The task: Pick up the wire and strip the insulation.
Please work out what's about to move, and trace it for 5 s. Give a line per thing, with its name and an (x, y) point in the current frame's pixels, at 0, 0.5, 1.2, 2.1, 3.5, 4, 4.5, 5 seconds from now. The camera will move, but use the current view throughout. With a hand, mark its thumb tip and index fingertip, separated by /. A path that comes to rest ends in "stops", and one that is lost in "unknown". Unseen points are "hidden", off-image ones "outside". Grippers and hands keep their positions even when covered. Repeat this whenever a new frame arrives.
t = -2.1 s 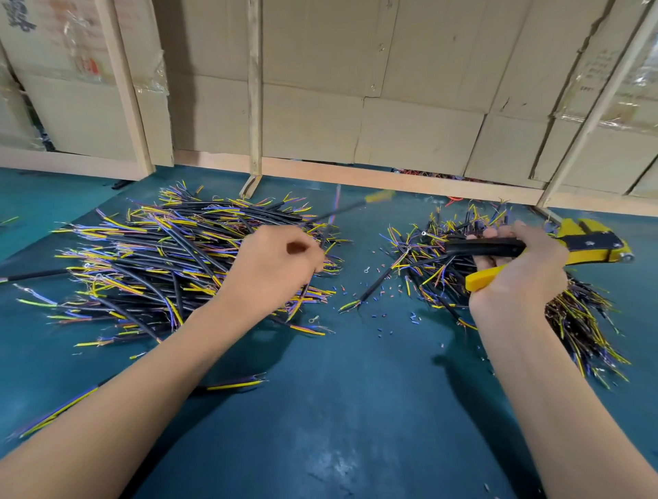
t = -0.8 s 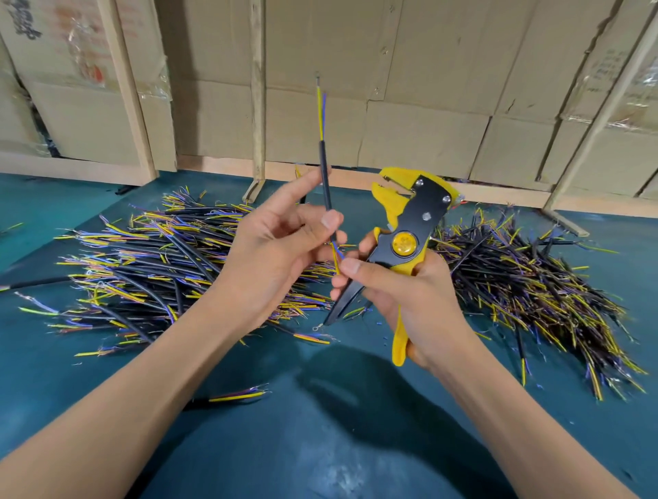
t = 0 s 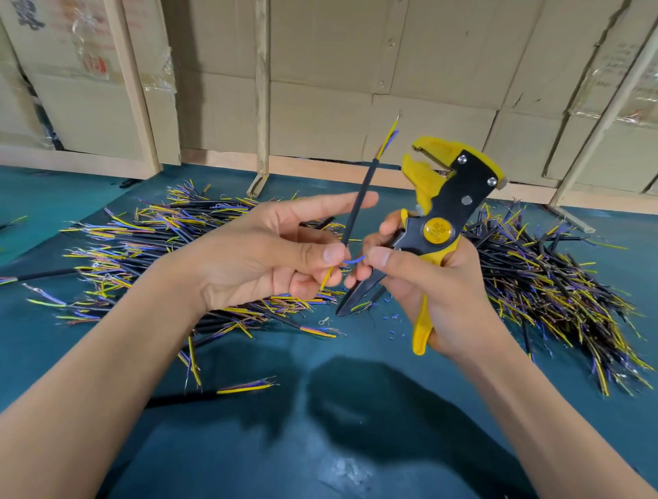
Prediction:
yellow and black wire stripper: (437, 230) (426, 232) (424, 235) (407, 243) (389, 255) (386, 264) (385, 267) (378, 271)
short black cable with colored cores: (360, 201) (346, 204) (325, 175) (304, 184) (276, 153) (275, 162) (279, 165) (281, 165)
left hand: (338, 264)/(373, 209) (327, 268)/(363, 242) (338, 230)/(350, 204) (334, 228)/(341, 217) (315, 193)/(320, 201) (322, 199)/(329, 202) (324, 204)/(330, 205) (324, 206)/(331, 206)
right hand: (365, 257)/(377, 235) (361, 259)/(367, 238) (360, 248)/(370, 233) (379, 260)/(357, 258) (362, 274)/(344, 286) (358, 278)/(345, 282) (357, 279)/(346, 282) (354, 284)/(341, 287)

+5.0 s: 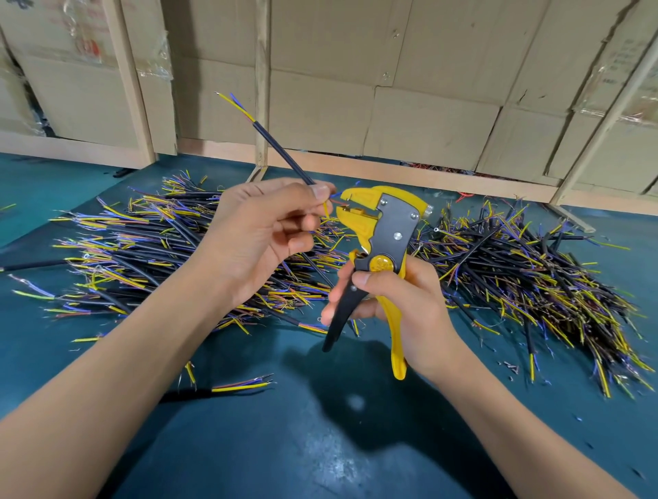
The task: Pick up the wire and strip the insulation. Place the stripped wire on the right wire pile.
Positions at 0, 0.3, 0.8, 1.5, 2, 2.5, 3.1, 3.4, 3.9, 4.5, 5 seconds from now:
yellow and black wire stripper: (381, 266) (383, 266) (381, 258) (403, 269) (452, 243) (463, 246) (437, 238) (431, 239) (419, 244) (385, 257) (382, 262)
short black cable with colored cores: (283, 154) (286, 154) (276, 150) (373, 159) hidden hidden hidden hidden hidden hidden hidden
short black cable with colored cores: (276, 316) (276, 316) (276, 316) (276, 316) (276, 316) (294, 330) (322, 268) (329, 283) (309, 286) (290, 279) (281, 270)
left hand: (326, 198)/(334, 198) (328, 201)/(333, 205) (316, 183)/(303, 221) (394, 205)/(400, 181) (332, 288)/(354, 268) (333, 358)/(319, 336) (357, 240)/(357, 231) (345, 268)/(344, 254) (340, 254)/(350, 248) (316, 244)/(315, 237) (301, 226)/(312, 224)
right hand: (356, 280)/(342, 282) (357, 280)/(345, 288) (354, 276)/(340, 286) (385, 257)/(367, 265) (438, 234)/(418, 238) (445, 234)/(428, 239) (388, 240)/(386, 243) (376, 259)/(388, 245) (365, 268)/(377, 256) (337, 277)/(341, 289) (336, 285)/(343, 298)

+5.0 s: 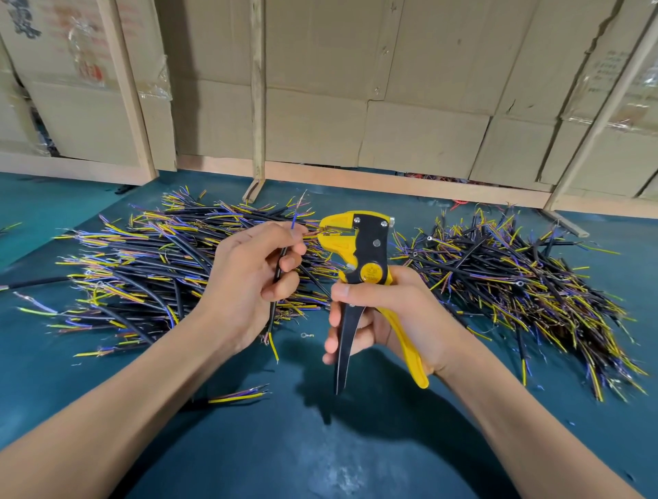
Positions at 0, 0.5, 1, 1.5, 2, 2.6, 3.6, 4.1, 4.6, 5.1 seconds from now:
yellow and black wire stripper: (371, 273) (370, 276) (375, 275) (377, 276) (379, 276) (372, 273) (385, 267) (376, 267) (524, 251) (443, 235)
short black cable with colored cores: (276, 283) (274, 282) (275, 281) (284, 285) (283, 283) (274, 256) (280, 252) (310, 254) (495, 203) hidden
short black cable with colored cores: hidden hidden hidden hidden hidden hidden hidden hidden (320, 294) (337, 270)
left hand: (294, 240)/(304, 238) (304, 239)/(313, 239) (306, 236)/(315, 242) (308, 239)/(321, 240) (308, 236)/(321, 239) (295, 231)/(304, 221) (305, 240)/(303, 228) (313, 227)/(339, 236) (322, 295)/(341, 284) (336, 260)/(353, 245)
right hand: (328, 297)/(335, 309) (328, 300)/(331, 312) (336, 305)/(341, 320) (336, 308)/(341, 318) (343, 306)/(348, 318) (331, 299)/(331, 308) (345, 278)/(343, 293) (321, 294)/(339, 287) (475, 217)/(476, 224) (389, 252)/(396, 245)

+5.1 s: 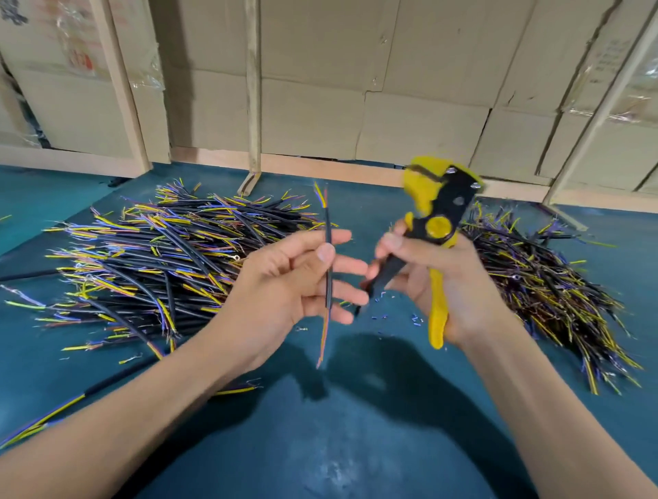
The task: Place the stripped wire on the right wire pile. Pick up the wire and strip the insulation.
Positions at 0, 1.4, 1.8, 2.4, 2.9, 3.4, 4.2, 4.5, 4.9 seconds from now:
yellow and black wire stripper: (438, 227) (410, 242) (409, 243) (407, 247) (410, 244) (375, 269) (368, 271) (361, 277) (363, 279)
short black cable with colored cores: (329, 262) (305, 201) (300, 193) (296, 238) (289, 231) (267, 211) (238, 215) (214, 219) (219, 236)
left hand: (328, 252)/(346, 238) (333, 261)/(336, 244) (326, 253)/(337, 234) (325, 241)/(327, 266) (327, 253)/(321, 265) (301, 222)/(303, 231) (285, 212)/(290, 218) (284, 207)/(290, 208) (293, 218)/(288, 212)
right hand: (383, 245)/(390, 237) (358, 251)/(364, 255) (353, 260)/(366, 252) (349, 263)/(364, 253) (356, 256)/(368, 252) (334, 290)/(335, 296) (330, 284)/(332, 294) (324, 292)/(326, 296) (323, 293)/(327, 298)

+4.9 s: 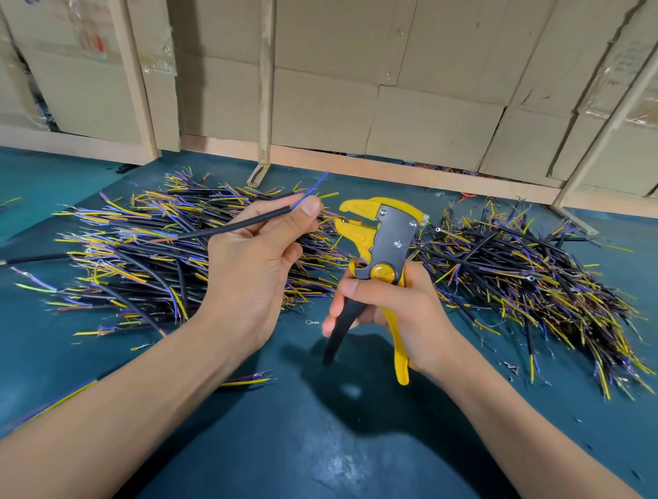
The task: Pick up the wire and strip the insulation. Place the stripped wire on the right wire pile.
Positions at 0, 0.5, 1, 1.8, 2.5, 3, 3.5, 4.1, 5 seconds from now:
yellow and black wire stripper: (381, 274) (384, 273) (386, 275) (404, 250) (516, 245) (380, 265) (415, 253) (432, 240) (396, 256)
short black cable with colored cores: (239, 224) (250, 237) (255, 241) (312, 233) hidden hidden hidden hidden hidden
short black cable with colored cores: hidden hidden hidden hidden (287, 285) (305, 263) (271, 295) (310, 263) (314, 187)
left hand: (314, 209)/(308, 203) (317, 213)/(315, 208) (323, 216)/(324, 215) (352, 244)/(327, 278) (313, 285)/(316, 292) (335, 264)/(347, 244) (295, 316)/(286, 307) (348, 251)/(348, 243) (318, 213)/(333, 215)
right hand: (341, 286)/(344, 292) (342, 288)/(344, 295) (343, 298)/(347, 302) (347, 276)/(362, 269) (483, 210)/(481, 213) (323, 288)/(333, 270) (363, 266)/(381, 253) (370, 253)/(383, 238) (345, 280)/(355, 263)

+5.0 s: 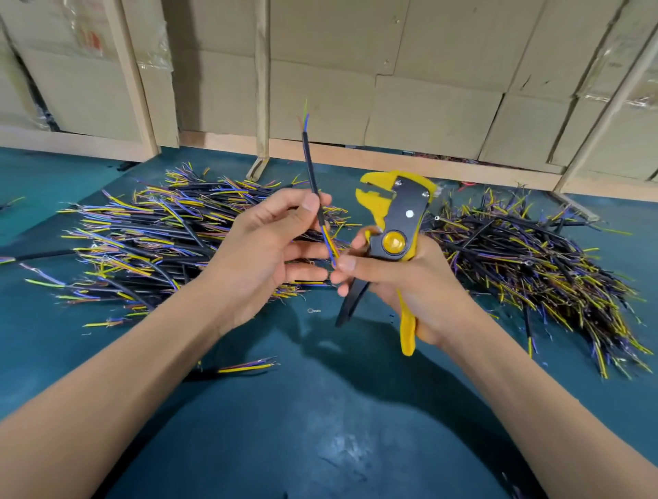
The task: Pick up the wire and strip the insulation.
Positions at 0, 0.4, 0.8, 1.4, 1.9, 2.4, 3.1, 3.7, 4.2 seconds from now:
yellow and black wire stripper: (394, 243) (411, 234) (418, 233) (398, 245) (392, 256) (389, 262) (389, 254) (383, 261) (392, 259)
short black cable with colored cores: (311, 177) (304, 186) (319, 199) (278, 160) (285, 147) (291, 142) (249, 155) (253, 215) (261, 216)
left hand: (316, 203)/(331, 204) (336, 238)/(342, 223) (341, 257)/(354, 249) (306, 219)/(320, 221) (309, 212)/(321, 222) (315, 203)/(334, 206) (293, 184)/(303, 180) (324, 198)/(321, 198) (331, 200)/(328, 200)
right hand: (344, 267)/(353, 251) (359, 244)/(372, 235) (365, 252)/(367, 237) (357, 254)/(356, 269) (350, 265)/(350, 275) (347, 276)/(352, 284) (347, 271)/(348, 277) (342, 272)/(347, 273) (351, 280)/(356, 279)

